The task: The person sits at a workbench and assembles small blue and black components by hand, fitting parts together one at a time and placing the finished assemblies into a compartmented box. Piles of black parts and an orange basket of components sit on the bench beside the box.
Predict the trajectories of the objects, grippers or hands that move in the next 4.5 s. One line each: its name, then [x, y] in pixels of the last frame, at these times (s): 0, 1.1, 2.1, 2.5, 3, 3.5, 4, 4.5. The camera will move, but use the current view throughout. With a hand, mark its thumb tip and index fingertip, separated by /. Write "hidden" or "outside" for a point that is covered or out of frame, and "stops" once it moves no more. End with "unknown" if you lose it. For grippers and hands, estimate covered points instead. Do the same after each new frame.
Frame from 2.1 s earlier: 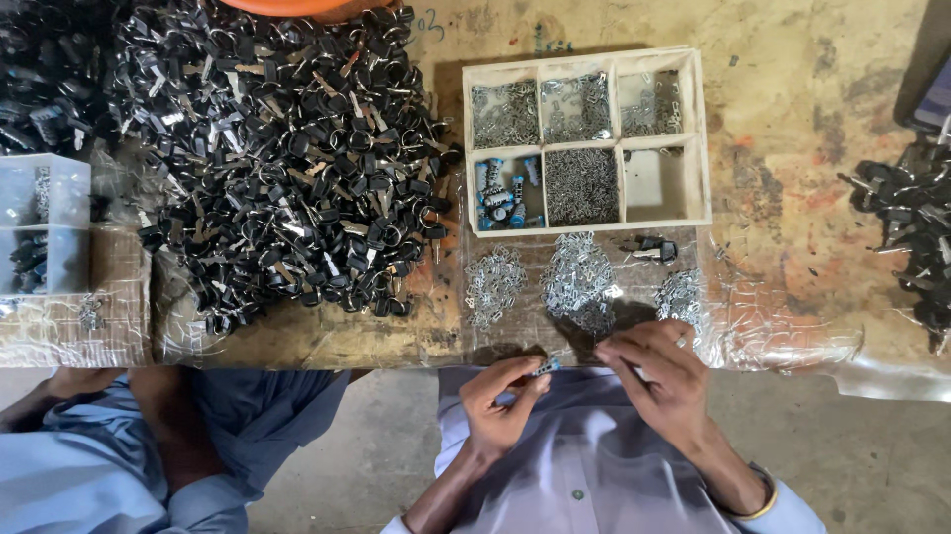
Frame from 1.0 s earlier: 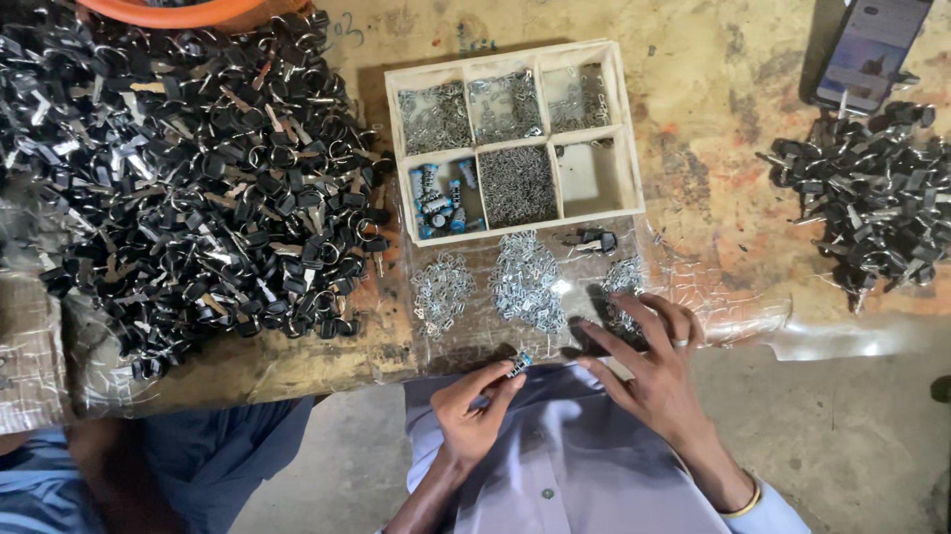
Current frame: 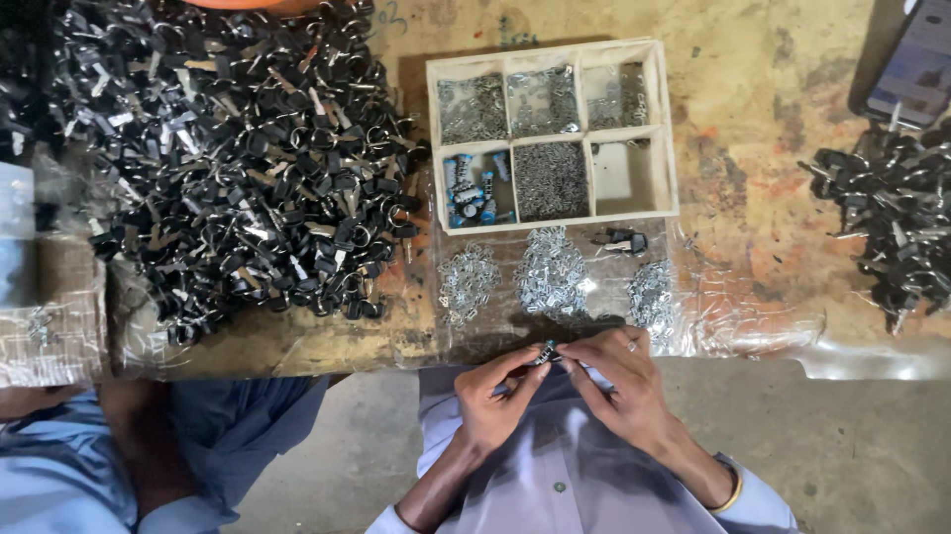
right hand: [572, 366]/[569, 350] [594, 382]/[596, 366] [574, 355]/[568, 334] [568, 374]/[576, 343] [583, 373]/[588, 360] [587, 355]/[580, 342] [570, 366]/[552, 348] [560, 365]/[569, 348]

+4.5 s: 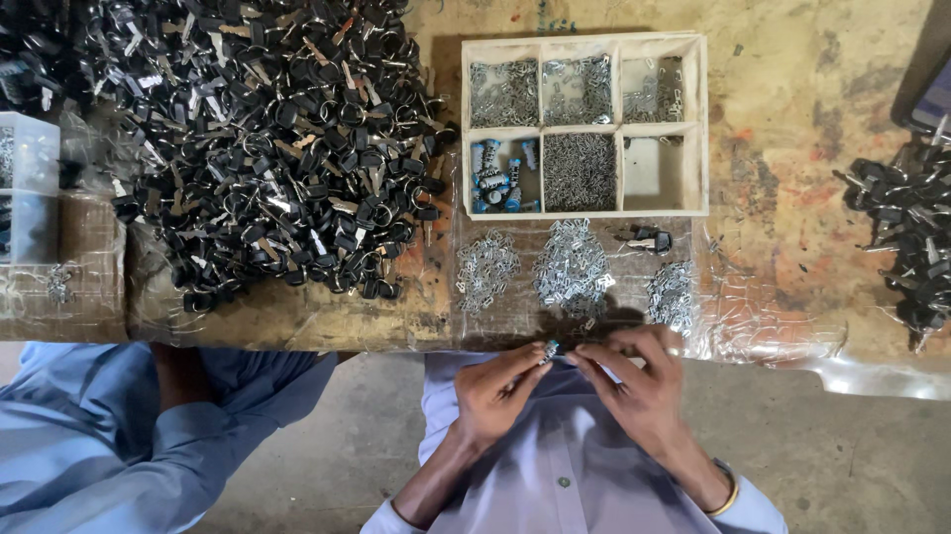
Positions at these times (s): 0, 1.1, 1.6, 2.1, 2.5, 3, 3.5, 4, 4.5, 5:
blue and silver lock cylinder: [550, 352] [547, 343] [515, 341] [484, 339] [505, 341] [537, 337] [543, 341] [549, 376] [536, 347] [547, 361]
black-headed keys on a ring: [649, 240] [649, 240] [649, 240] [649, 240] [649, 240] [649, 240] [649, 240] [649, 240] [718, 304] [581, 365]
left hand: [542, 365]/[536, 350] [537, 359]/[533, 338] [508, 356]/[502, 340] [482, 357]/[473, 338] [503, 358]/[494, 340] [535, 354]/[527, 334] [533, 359]/[533, 343] [553, 380]/[552, 361] [528, 348]/[516, 344] [541, 360]/[507, 363]
right hand: [569, 361]/[579, 344] [562, 359]/[575, 346] [545, 341]/[526, 320] [518, 352]/[508, 308] [556, 357]/[550, 345] [569, 341]/[566, 327] [552, 360]/[556, 330] [628, 277]/[643, 255] [710, 307]/[724, 297] [565, 372]/[589, 365]

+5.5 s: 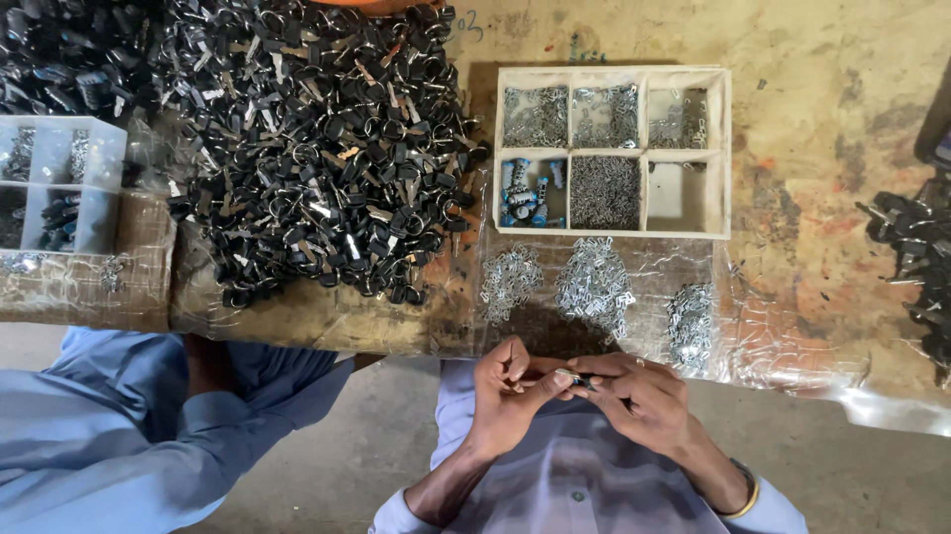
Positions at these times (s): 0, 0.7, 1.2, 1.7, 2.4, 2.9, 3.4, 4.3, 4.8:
left hand: [560, 375]/[522, 375] [567, 383]/[527, 372] [563, 376]/[538, 369] [564, 382]/[520, 374] [572, 442]/[541, 416] [552, 357]/[543, 351] [535, 208]/[528, 194] [549, 199]/[556, 173] [569, 194]/[572, 164]
right hand: [587, 389]/[611, 390] [588, 392]/[614, 388] [592, 390]/[615, 385] [598, 389]/[609, 380] [635, 468]/[624, 460] outside outside [656, 242]/[654, 220] [611, 205]/[612, 192]

